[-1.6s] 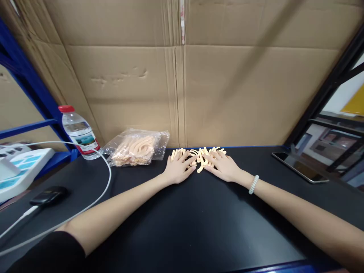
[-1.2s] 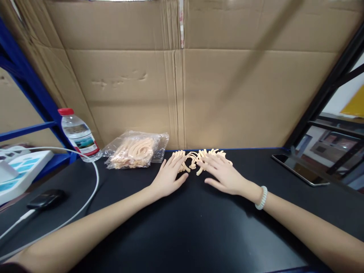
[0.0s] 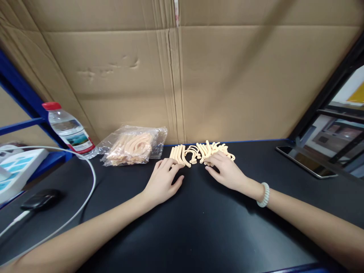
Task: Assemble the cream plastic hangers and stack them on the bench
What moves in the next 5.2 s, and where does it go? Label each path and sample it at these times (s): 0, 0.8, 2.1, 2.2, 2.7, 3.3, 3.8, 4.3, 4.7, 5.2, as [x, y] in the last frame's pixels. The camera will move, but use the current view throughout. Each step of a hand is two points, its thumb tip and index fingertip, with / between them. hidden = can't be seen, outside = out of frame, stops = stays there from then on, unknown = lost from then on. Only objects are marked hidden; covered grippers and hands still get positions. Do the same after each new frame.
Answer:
cream plastic hanger arm: [184, 156] [184, 156] [181, 150] [175, 155] [181, 162] [185, 174] [175, 175] [176, 183] [176, 185] [172, 180]
cream plastic hanger hook: hidden [195, 149] [209, 148] [210, 151] [209, 160] [207, 160] [205, 169] [205, 172] [207, 173] [208, 174]
left hand: [181, 175]/[185, 168] [179, 176]/[183, 172] [181, 161]/[189, 163] [187, 170]/[191, 172] [185, 186]/[190, 190] [193, 183]/[192, 173] [191, 182]/[185, 179] [194, 188]/[188, 187] [195, 191]/[187, 190] [194, 185]/[187, 187]
right hand: [207, 166]/[203, 164] [195, 154]/[198, 157] [212, 159]/[211, 160] [210, 165]/[211, 164] [202, 176]/[204, 177] [205, 173]/[204, 175] [202, 180]/[201, 183] [201, 185]/[203, 187] [197, 187]/[205, 188] [196, 185]/[203, 188]

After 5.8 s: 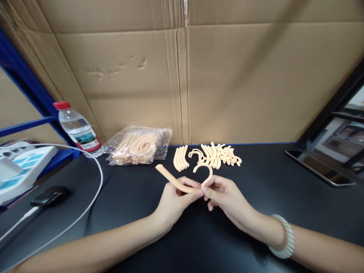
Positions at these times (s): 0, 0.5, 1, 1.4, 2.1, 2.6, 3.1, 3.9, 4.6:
cream plastic hanger arm: [176, 183] [171, 179] [168, 178] [171, 178] [174, 179] [175, 181] [174, 186] [177, 186] [178, 181]
cream plastic hanger hook: [210, 172] [203, 165] [200, 163] [202, 163] [202, 170] [194, 179] [193, 188] [201, 188] [204, 174]
cream plastic hanger arm: [219, 155] [221, 152] [215, 141] [218, 165] [221, 170] [221, 170] [222, 171] [219, 175] [219, 173]
left hand: [205, 192]/[199, 190] [198, 184]/[190, 188] [196, 183]/[188, 184] [198, 185]/[187, 186] [200, 192]/[190, 189] [203, 197]/[198, 192] [203, 199]/[203, 196] [207, 205]/[204, 200] [206, 195]/[202, 191]
right hand: [200, 191]/[204, 192] [217, 144]/[220, 149] [212, 144]/[218, 148] [212, 159]/[217, 167] [212, 182]/[207, 176] [210, 186]/[207, 179] [210, 186]/[207, 180] [208, 194]/[209, 193] [206, 189]/[208, 186]

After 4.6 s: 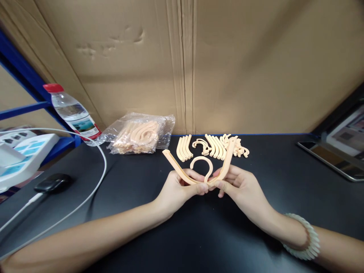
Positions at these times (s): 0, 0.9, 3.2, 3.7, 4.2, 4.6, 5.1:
cream plastic hanger arm: [181, 172] [175, 169] [188, 185] [188, 185] stops
cream plastic hanger hook: [209, 165] [204, 158] [209, 164] stops
cream plastic hanger arm: [226, 165] [227, 172] [236, 184] [235, 186] [235, 188] [236, 190] [237, 193]
left hand: [210, 187]/[206, 183] [204, 182]/[199, 177] [175, 182]/[183, 176] [176, 182]/[180, 182] stops
right hand: [211, 181]/[213, 178] [229, 165]/[230, 165] unknown

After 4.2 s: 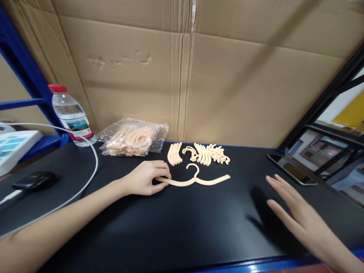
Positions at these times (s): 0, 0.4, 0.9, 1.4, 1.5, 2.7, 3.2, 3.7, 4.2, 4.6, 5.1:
cream plastic hanger arm: [179, 152] [179, 152] [179, 152] [179, 152] [179, 152] [181, 148] [176, 153] [180, 160] [179, 171] [171, 176] [170, 180]
cream plastic hanger hook: hidden hidden hidden hidden hidden [192, 149] [206, 152] [208, 159] [203, 166] [208, 171] [207, 172]
left hand: [165, 182]/[169, 184] [166, 181]/[169, 184] [166, 181]/[169, 184] [168, 176]/[171, 174] [167, 171]/[170, 171] [182, 156]/[184, 160] [182, 157]/[185, 159] [187, 178]/[179, 174] [193, 189]/[187, 178] [191, 187]/[183, 182] [192, 190]/[183, 186]
right hand: [272, 209]/[268, 183] [210, 254]/[211, 197] unknown

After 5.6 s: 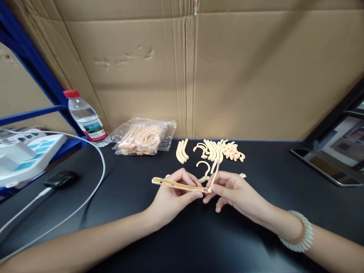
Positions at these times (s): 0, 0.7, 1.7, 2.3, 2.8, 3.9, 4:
cream plastic hanger arm: [180, 186] [182, 193] [177, 187] [175, 189] [176, 189] [172, 183] [172, 183]
cream plastic hanger hook: [216, 171] [218, 174] [220, 171] [212, 170] [211, 169] [210, 161] [210, 161]
cream plastic hanger arm: hidden [219, 150] [219, 150] [219, 150] [223, 155] [227, 157] [222, 158]
left hand: [205, 194]/[193, 192] [211, 201]/[193, 200] [208, 195]/[195, 196] [208, 196]/[192, 201] [207, 192]/[192, 199] [203, 185]/[201, 175] [203, 186]/[201, 179]
right hand: [209, 186]/[208, 191] [209, 191]/[214, 195] [207, 194]/[209, 197] [226, 153]/[224, 160] [223, 165]/[223, 169] [228, 159]/[230, 163] [223, 166]/[220, 167]

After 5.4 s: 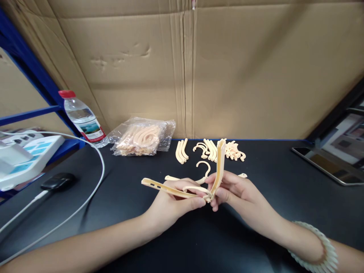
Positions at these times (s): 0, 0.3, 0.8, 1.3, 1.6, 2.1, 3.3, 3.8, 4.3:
cream plastic hanger arm: [173, 191] [173, 192] [174, 193] [173, 190] [171, 186] [168, 180] [193, 195] [190, 191] [190, 186]
cream plastic hanger hook: [199, 189] [199, 194] [201, 190] [203, 175] [202, 172] [197, 162] [206, 157] [208, 166] [209, 165]
cream plastic hanger arm: [220, 168] [221, 171] [221, 173] [223, 175] [237, 181] [221, 185] [230, 175] [229, 190] [228, 185]
left hand: [209, 202]/[213, 200] [210, 206]/[213, 203] [211, 203]/[211, 201] [207, 197]/[204, 198] [205, 193]/[200, 195] [201, 184]/[197, 185] [191, 198]/[193, 191] [179, 189]/[182, 192] [178, 184]/[179, 186]
right hand: [212, 189]/[207, 186] [212, 189]/[206, 187] [211, 193]/[209, 196] [207, 193]/[211, 194] [214, 187]/[219, 190] [230, 171]/[233, 179] [244, 170]/[249, 168] [246, 188]/[246, 186] [243, 180]/[242, 179]

